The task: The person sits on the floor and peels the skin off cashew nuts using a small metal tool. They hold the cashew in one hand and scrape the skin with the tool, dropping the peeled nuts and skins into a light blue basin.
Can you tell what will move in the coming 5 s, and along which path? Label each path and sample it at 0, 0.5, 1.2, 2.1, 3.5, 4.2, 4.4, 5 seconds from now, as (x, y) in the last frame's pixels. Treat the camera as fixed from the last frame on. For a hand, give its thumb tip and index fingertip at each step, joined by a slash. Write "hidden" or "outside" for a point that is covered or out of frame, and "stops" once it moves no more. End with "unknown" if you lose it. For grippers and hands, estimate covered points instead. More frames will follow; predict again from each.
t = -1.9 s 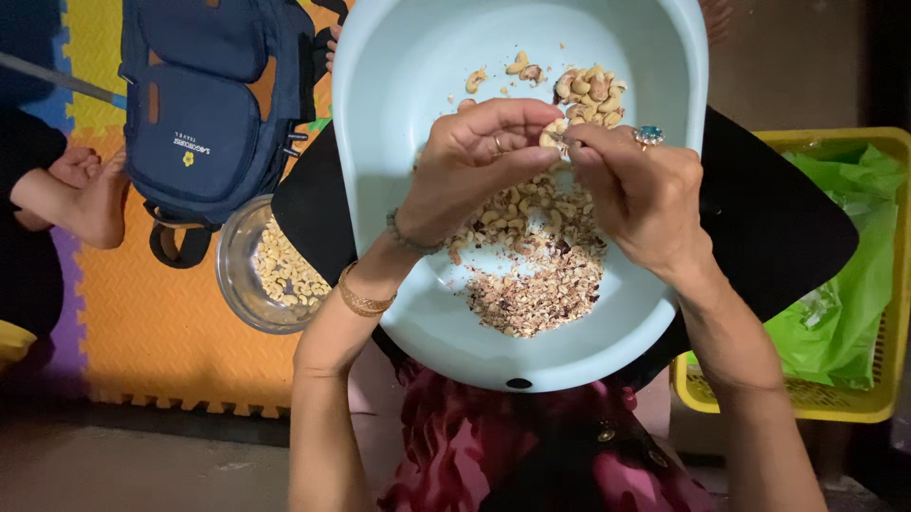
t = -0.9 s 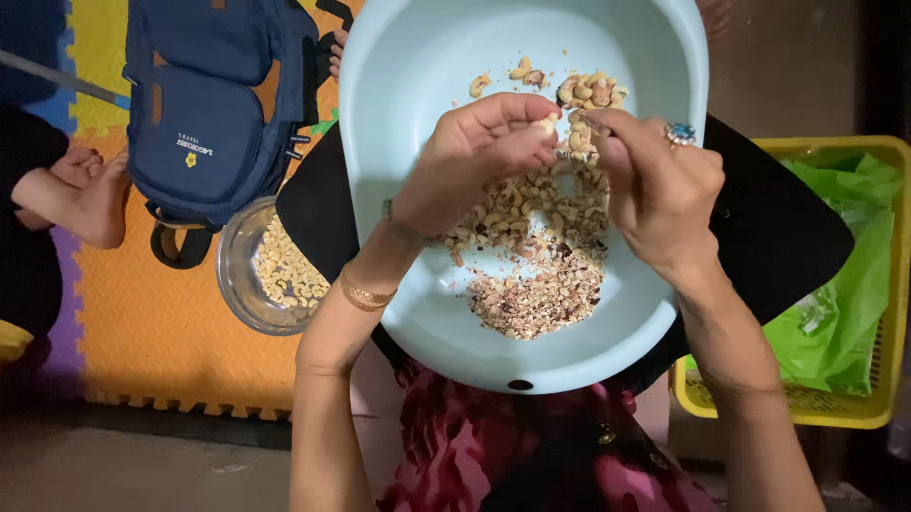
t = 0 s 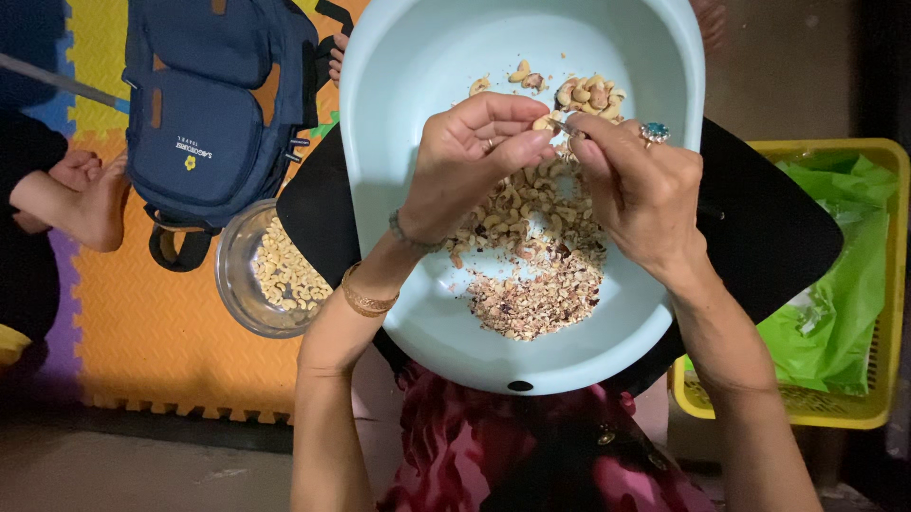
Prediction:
small metal peeling knife: (565, 128) (577, 118) (607, 133) (635, 104) (586, 155) (585, 155) (590, 152) (587, 145)
cashew nut: (545, 125) (554, 159) hidden hidden hidden hidden hidden hidden
left hand: (542, 136)/(545, 116) (556, 174)/(557, 162) (241, 223)/(208, 206) (588, 113)/(585, 81) (568, 180)/(587, 127) (561, 164)/(584, 112) stops
right hand: (586, 142)/(573, 128) (593, 138)/(581, 118) (623, 145)/(618, 136) (647, 117)/(639, 120) (597, 157)/(580, 146) (599, 157)/(579, 144) (605, 152)/(581, 140) (596, 148)/(587, 131)

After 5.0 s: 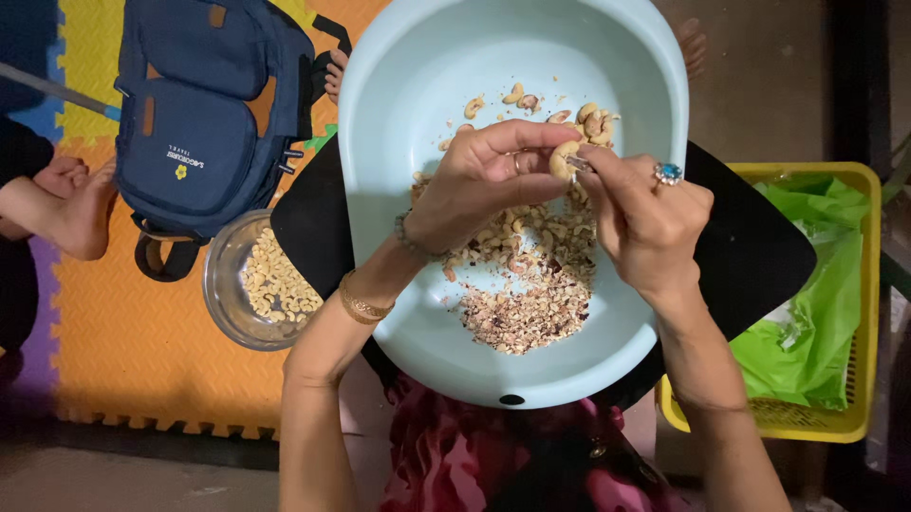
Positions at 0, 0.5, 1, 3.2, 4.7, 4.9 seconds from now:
small metal peeling knife: (579, 165) (595, 147) (595, 142) (650, 117) stops
left hand: (560, 187)/(577, 139) (557, 184)/(568, 143) (528, 159)/(563, 136) (579, 245)/(595, 224) (558, 140)/(564, 142) (540, 263)/(516, 272)
right hand: (589, 169)/(580, 152) (604, 159)/(597, 136) (622, 155)/(598, 136) (659, 119)/(649, 120) stops

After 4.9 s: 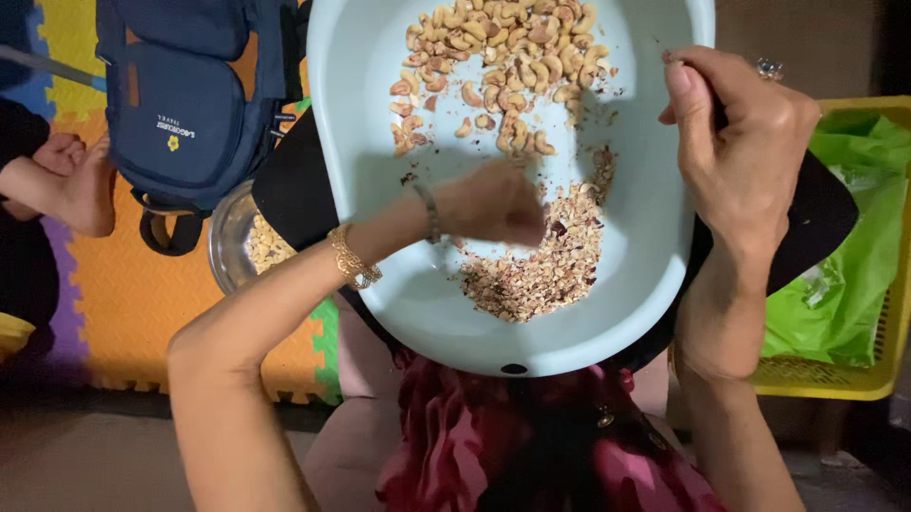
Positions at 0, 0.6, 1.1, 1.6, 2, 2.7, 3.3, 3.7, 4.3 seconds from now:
small metal peeling knife: (668, 57) (663, 55) (650, 71) hidden hidden (570, 168) (564, 168) (582, 166) (584, 171)
cashew nut: hidden hidden (598, 26) (567, 128) (557, 149) (540, 166) (534, 164) (540, 163) (547, 150)
left hand: (544, 231)/(518, 241) (537, 9)/(571, 13) (609, 35)/(610, 12) (560, 150)/(569, 109) (551, 180)/(566, 129) (539, 184)/(549, 129) (536, 197)/(548, 143) (546, 193)/(550, 142) (530, 168)/(562, 142)
right hand: (678, 59)/(664, 66) (673, 63)/(659, 70) (661, 75)/(647, 71) (587, 121)/(595, 104) (577, 145)/(588, 122) (584, 178)/(568, 162) (574, 171)/(567, 152) (595, 180)/(581, 153) (594, 180)/(576, 162)

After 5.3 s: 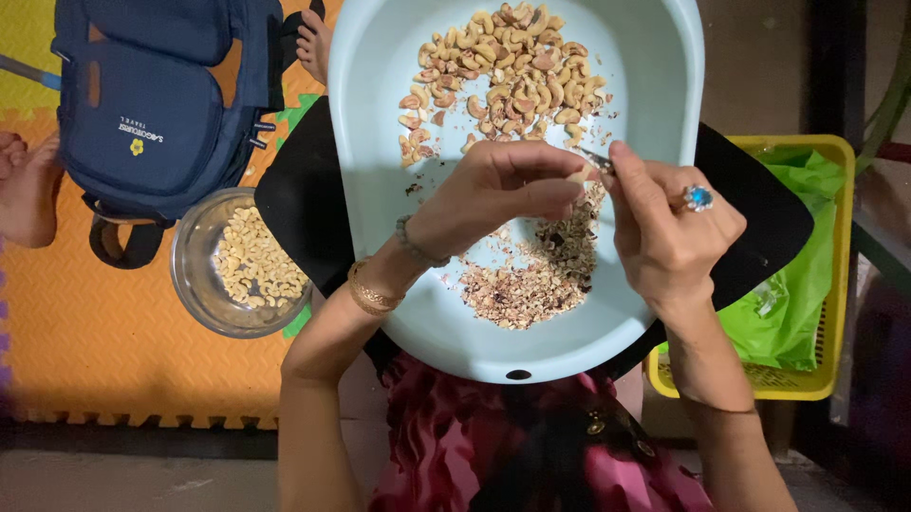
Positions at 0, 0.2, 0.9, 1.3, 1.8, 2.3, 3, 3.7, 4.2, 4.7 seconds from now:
small metal peeling knife: (598, 161) (614, 155) (657, 193) (651, 201) (650, 201) (640, 206) (640, 206) (597, 230) (638, 207) (634, 198)
left hand: (569, 191)/(591, 172) (564, 185)/(586, 165) (210, 218)/(170, 196) (454, 230)/(458, 234) (496, 226)/(489, 239) (461, 222)/(467, 230) (537, 210)/(540, 227) (568, 250)/(586, 237) (483, 146)/(505, 161) (537, 133)/(547, 144)
right hand: (615, 169)/(613, 151) (629, 174)/(630, 146) (666, 205)/(662, 195) (658, 210)/(653, 200) (658, 211)/(653, 201) (646, 215)/(645, 205) (647, 216)/(644, 208) (589, 247)/(591, 231) (634, 219)/(639, 203) (630, 215)/(635, 202)

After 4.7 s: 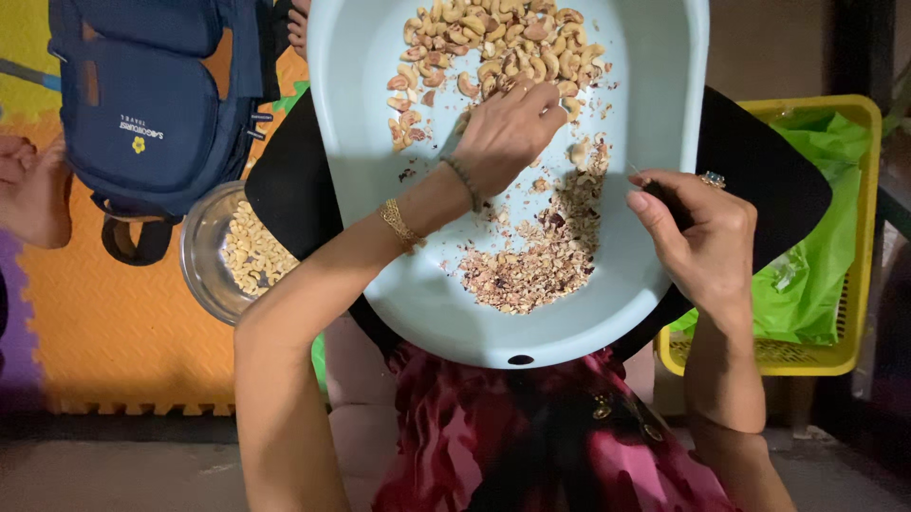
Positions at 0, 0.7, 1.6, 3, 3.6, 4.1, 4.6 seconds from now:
small metal peeling knife: (636, 175) (635, 173) (637, 179) (598, 209) (595, 203) (610, 193) (586, 194)
cashew nut: hidden (609, 174) (609, 189) (584, 196) (580, 194) (575, 184) (574, 187)
left hand: (534, 110)/(545, 122) (604, 175)/(610, 169) (603, 206)/(625, 169) (574, 216)/(593, 178) (576, 219)/(588, 181) (573, 207)/(579, 165) (571, 213)/(579, 173)
right hand: (633, 194)/(637, 179) (621, 187)/(633, 167) (616, 197)/(626, 182) (606, 219)/(599, 208) (611, 206)/(604, 189) (619, 204)/(604, 181) (602, 206)/(598, 189)

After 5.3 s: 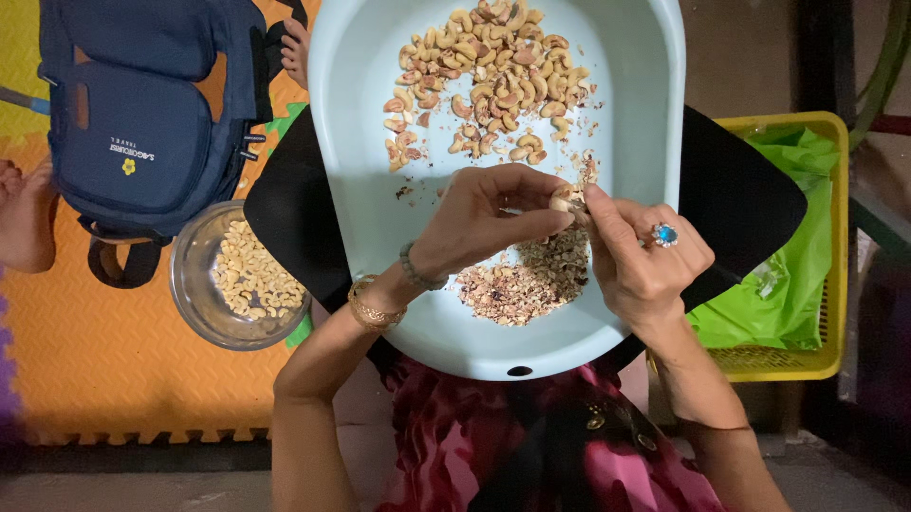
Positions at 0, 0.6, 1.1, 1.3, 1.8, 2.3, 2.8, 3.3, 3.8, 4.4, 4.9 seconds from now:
small metal peeling knife: (579, 203) (610, 187) (588, 208) (574, 211) (597, 189) (629, 196) (618, 208) (657, 198) (655, 199) stops
cashew nut: (564, 202) (564, 201) (561, 205) (557, 206) (568, 215) (571, 218) (555, 215) (230, 244) hidden hidden hidden
left hand: (560, 222)/(563, 190) (557, 219)/(568, 189) (554, 214)/(561, 198) (550, 215)/(556, 207) (559, 227)/(565, 213) (564, 222)/(564, 207) (556, 221)/(557, 205) (237, 244)/(224, 243) (301, 153)/(302, 148) (514, 104)/(516, 120) (527, 120)/(556, 123)
right hand: (594, 205)/(590, 191) (619, 197)/(608, 185) (605, 218)/(596, 206) (591, 225)/(585, 213) (607, 198)/(593, 188) (633, 200)/(616, 193) (621, 212)/(609, 205) (661, 205)/(644, 202) stops

